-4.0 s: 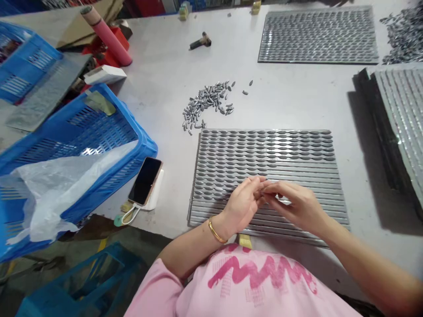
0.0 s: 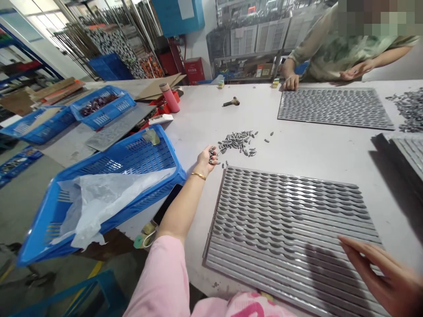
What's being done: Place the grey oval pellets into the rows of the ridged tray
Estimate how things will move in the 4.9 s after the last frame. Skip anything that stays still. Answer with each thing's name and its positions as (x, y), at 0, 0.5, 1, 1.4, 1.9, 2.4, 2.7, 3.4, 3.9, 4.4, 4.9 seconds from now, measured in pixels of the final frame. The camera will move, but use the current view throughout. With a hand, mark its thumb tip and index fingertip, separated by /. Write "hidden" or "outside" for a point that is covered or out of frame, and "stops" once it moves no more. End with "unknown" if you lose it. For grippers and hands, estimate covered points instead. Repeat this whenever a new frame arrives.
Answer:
handful of grey oval pellets: (213, 156) (278, 251) (296, 265) (302, 268) (297, 264) (295, 261) (293, 254) (295, 248) (298, 255) (297, 272) (297, 270)
left hand: (212, 144)/(217, 146) (285, 222)/(288, 236) (319, 253)/(307, 254) (322, 257)/(323, 261) (311, 250)/(317, 252) (309, 255)/(314, 249) (312, 254)/(306, 246) (322, 260)/(309, 250) (321, 257)/(311, 261) (307, 256)/(315, 257) (307, 257)/(317, 257)
right hand: (347, 253)/(340, 242) (295, 240)/(289, 230) (319, 253)/(317, 247) (328, 263)/(313, 249) (311, 228)/(301, 226) (315, 230)/(300, 224) (316, 242)/(306, 233) (320, 259)/(315, 254) (322, 265)/(311, 254) (313, 234)/(300, 228) (314, 235)/(300, 227)

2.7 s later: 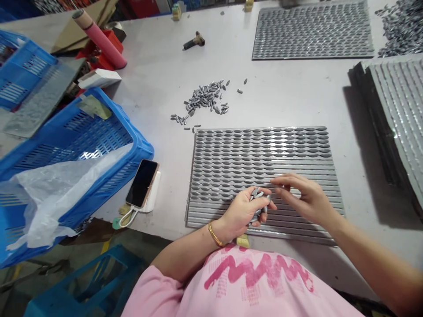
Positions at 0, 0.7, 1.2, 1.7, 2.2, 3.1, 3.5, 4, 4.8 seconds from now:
handful of grey oval pellets: (258, 204) (259, 198) (263, 203) (262, 217) (262, 215) (260, 220) (260, 220) (255, 214) (258, 227)
left hand: (273, 200)/(270, 194) (280, 204)/(272, 197) (280, 202)/(274, 206) (270, 203)/(277, 201) (269, 203)/(279, 200) (271, 212)/(278, 208) (275, 210)/(273, 209) (274, 211)/(270, 201) (268, 220)/(267, 212)
right hand: (279, 189)/(271, 183) (279, 203)/(276, 199) (282, 207)/(273, 200) (278, 182)/(267, 180) (279, 182)/(268, 179) (282, 190)/(275, 186) (280, 188)/(269, 184) (280, 201)/(274, 193) (277, 191)/(270, 191)

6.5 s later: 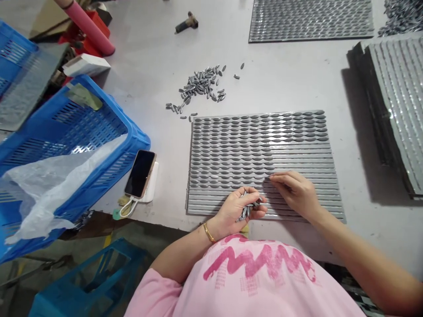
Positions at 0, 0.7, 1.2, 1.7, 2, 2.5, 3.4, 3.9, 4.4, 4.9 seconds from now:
handful of grey oval pellets: (249, 208) (249, 207) (248, 207) (251, 209) (250, 208) (252, 215) (253, 211) (252, 206) (258, 199) (250, 192)
left hand: (261, 194)/(257, 196) (261, 192)/(257, 194) (258, 194)/(260, 190) (257, 194)/(260, 192) (256, 191)/(263, 191) (269, 200)/(268, 199) (258, 196)/(264, 195) (259, 188)/(266, 190) (278, 189)/(272, 190) (256, 179)/(264, 174)
right hand: (276, 183)/(270, 183) (276, 184)/(270, 182) (280, 193)/(272, 191) (280, 188)/(269, 187) (274, 196)/(265, 188) (280, 202)/(274, 201) (279, 194)/(269, 192) (271, 202)/(265, 202) (283, 193)/(279, 195) (283, 147)/(275, 149)

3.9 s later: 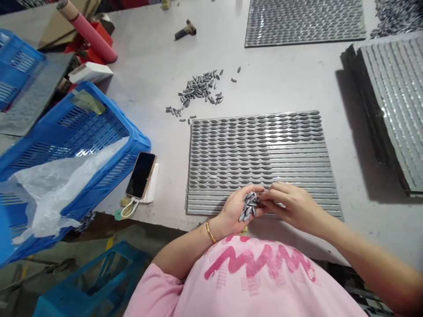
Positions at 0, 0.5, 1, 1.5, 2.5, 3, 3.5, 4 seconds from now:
handful of grey oval pellets: (250, 205) (255, 197) (248, 191) (252, 192) (246, 180) (255, 192) (254, 189) (261, 197)
left hand: (256, 187)/(263, 189) (274, 187)/(269, 188) (253, 179)/(260, 174) (257, 175)/(265, 173) (255, 166)/(262, 166) (263, 178)/(259, 177) (268, 171)/(261, 181) (269, 174)/(271, 181)
right hand: (268, 200)/(262, 200) (279, 191)/(276, 194) (280, 147)/(272, 148) (274, 159)/(267, 155) (287, 156)/(280, 157) (282, 152)/(274, 151) (269, 178)/(267, 179) (279, 175)/(274, 174)

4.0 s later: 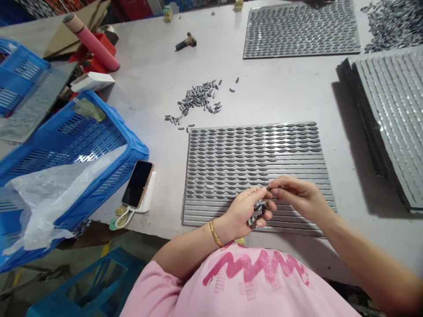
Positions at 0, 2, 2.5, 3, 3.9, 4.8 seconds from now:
handful of grey oval pellets: (258, 211) hidden hidden (249, 234) (264, 235) (259, 207)

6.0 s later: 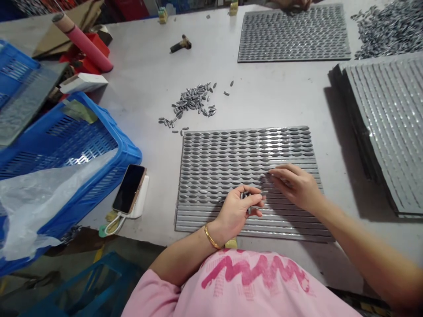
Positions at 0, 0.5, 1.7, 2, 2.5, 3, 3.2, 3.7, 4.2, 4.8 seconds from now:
handful of grey oval pellets: (247, 202) (254, 207) (248, 210) (250, 212) (247, 204) (251, 216) (249, 213) (248, 207) stops
left hand: (265, 197)/(259, 194) (269, 198)/(266, 197) (265, 196)/(258, 193) (270, 198)/(262, 197) (261, 194)/(256, 188) (267, 203)/(263, 201) (267, 204)/(260, 203) (266, 201)/(259, 198) (269, 202)/(264, 198) (264, 201)/(259, 196)
right hand: (275, 178)/(269, 177) (274, 201)/(266, 195) (273, 193)/(270, 195) (269, 201)/(265, 202) (279, 187)/(274, 188) (279, 184)/(273, 183) (274, 180)/(268, 180) (274, 179)/(269, 181) (274, 205)/(267, 202) (278, 187)/(266, 186)

